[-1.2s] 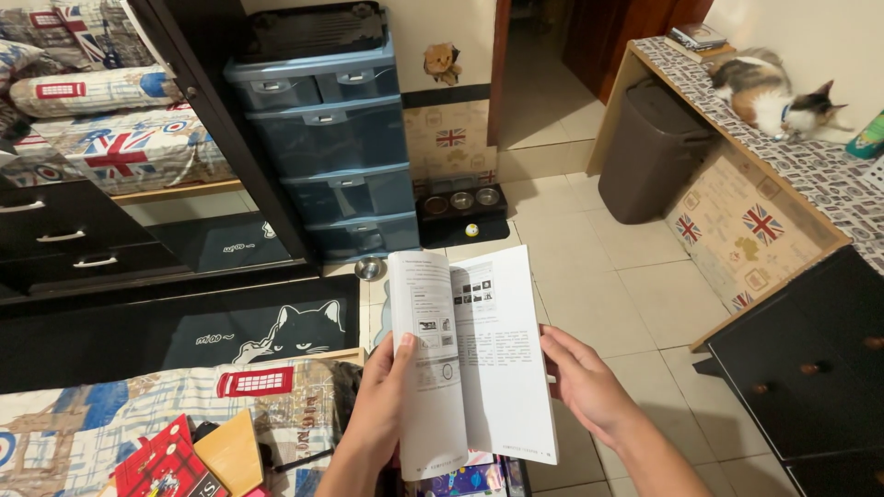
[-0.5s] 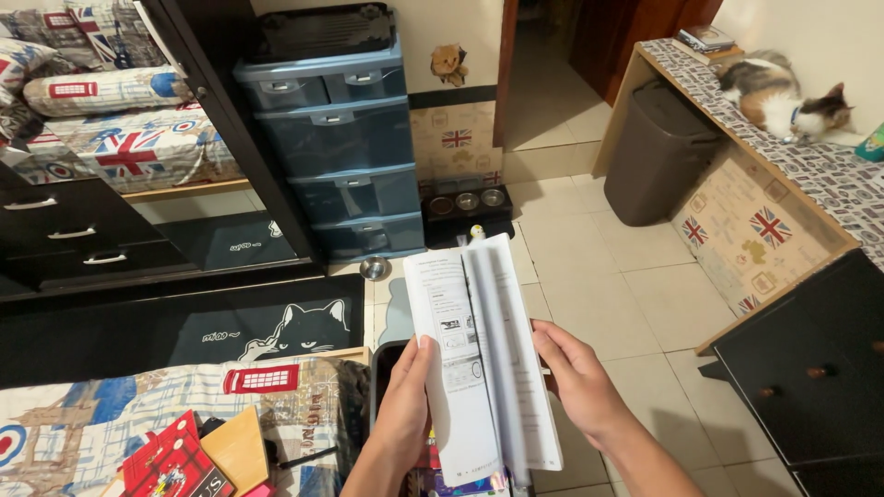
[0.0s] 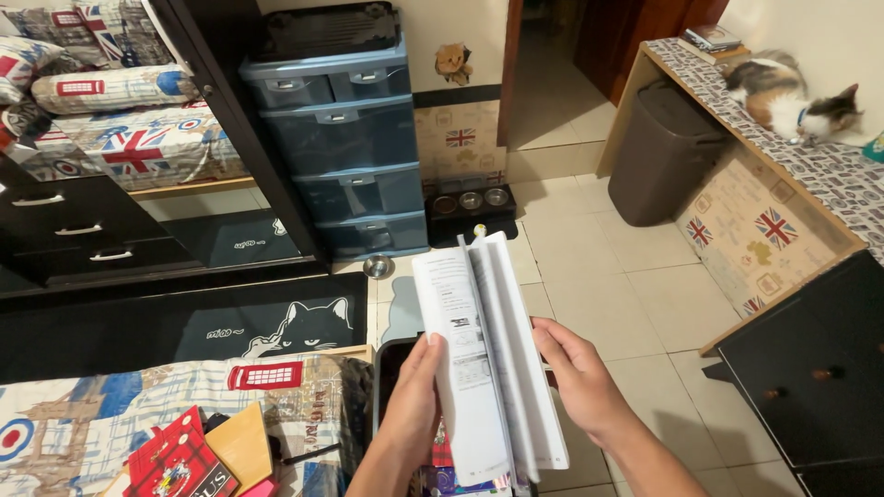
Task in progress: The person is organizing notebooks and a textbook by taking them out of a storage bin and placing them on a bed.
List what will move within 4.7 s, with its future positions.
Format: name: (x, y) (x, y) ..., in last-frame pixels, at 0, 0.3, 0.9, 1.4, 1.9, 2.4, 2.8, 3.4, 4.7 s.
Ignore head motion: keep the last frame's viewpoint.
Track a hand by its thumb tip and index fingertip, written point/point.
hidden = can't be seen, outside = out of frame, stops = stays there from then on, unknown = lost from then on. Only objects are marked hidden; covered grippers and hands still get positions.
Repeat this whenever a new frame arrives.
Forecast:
Komputer Terapan textbook: (488, 359) (491, 363) (499, 368) (510, 369) (498, 357) (483, 349) (482, 354) (494, 363) (514, 361)
left hand: (436, 336)/(457, 330) (453, 338)/(481, 336) (456, 355)/(459, 351) (442, 362)/(445, 344) (405, 349)/(401, 335) (427, 338)/(422, 314) (410, 342)/(408, 326) (465, 354)/(470, 341) (433, 345)/(460, 343)
right hand: (538, 332)/(515, 327) (525, 338)/(512, 328) (550, 336)/(534, 325) (592, 332)/(570, 324) (613, 329)/(592, 319) (548, 338)/(545, 334) (573, 330)/(566, 311) (494, 367)/(484, 356) (587, 343)/(532, 349)

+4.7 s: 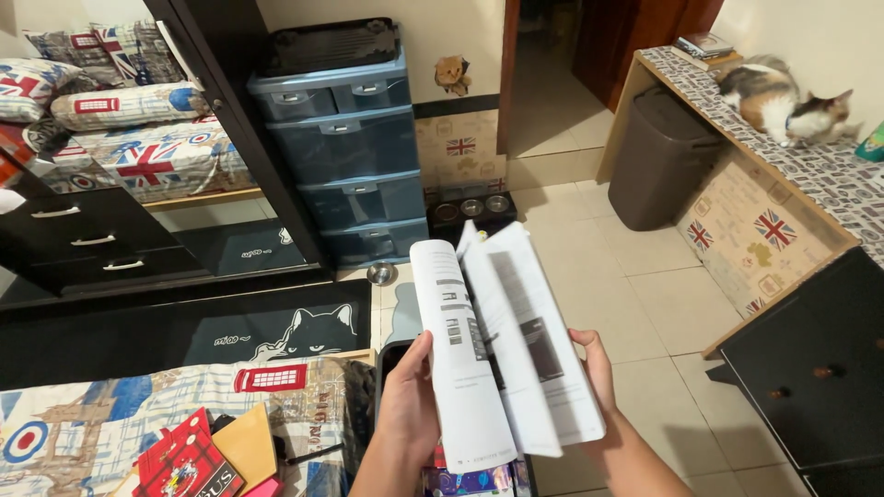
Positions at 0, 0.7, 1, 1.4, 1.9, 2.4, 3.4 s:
Komputer Terapan textbook: (503, 348) (483, 350) (497, 338) (480, 357) (476, 352) (478, 333) (413, 430)
left hand: (425, 333)/(451, 332) (510, 363)/(513, 355) (503, 366)/(483, 330) (441, 345)/(440, 347) (408, 337)/(428, 339) (401, 339)/(420, 324) (351, 433)/(372, 413)
right hand: (572, 331)/(521, 338) (521, 330)/(507, 318) (553, 311)/(522, 307) (537, 314)/(512, 315) (540, 312)/(508, 309) (541, 303)/(508, 307) (441, 377)/(404, 400)

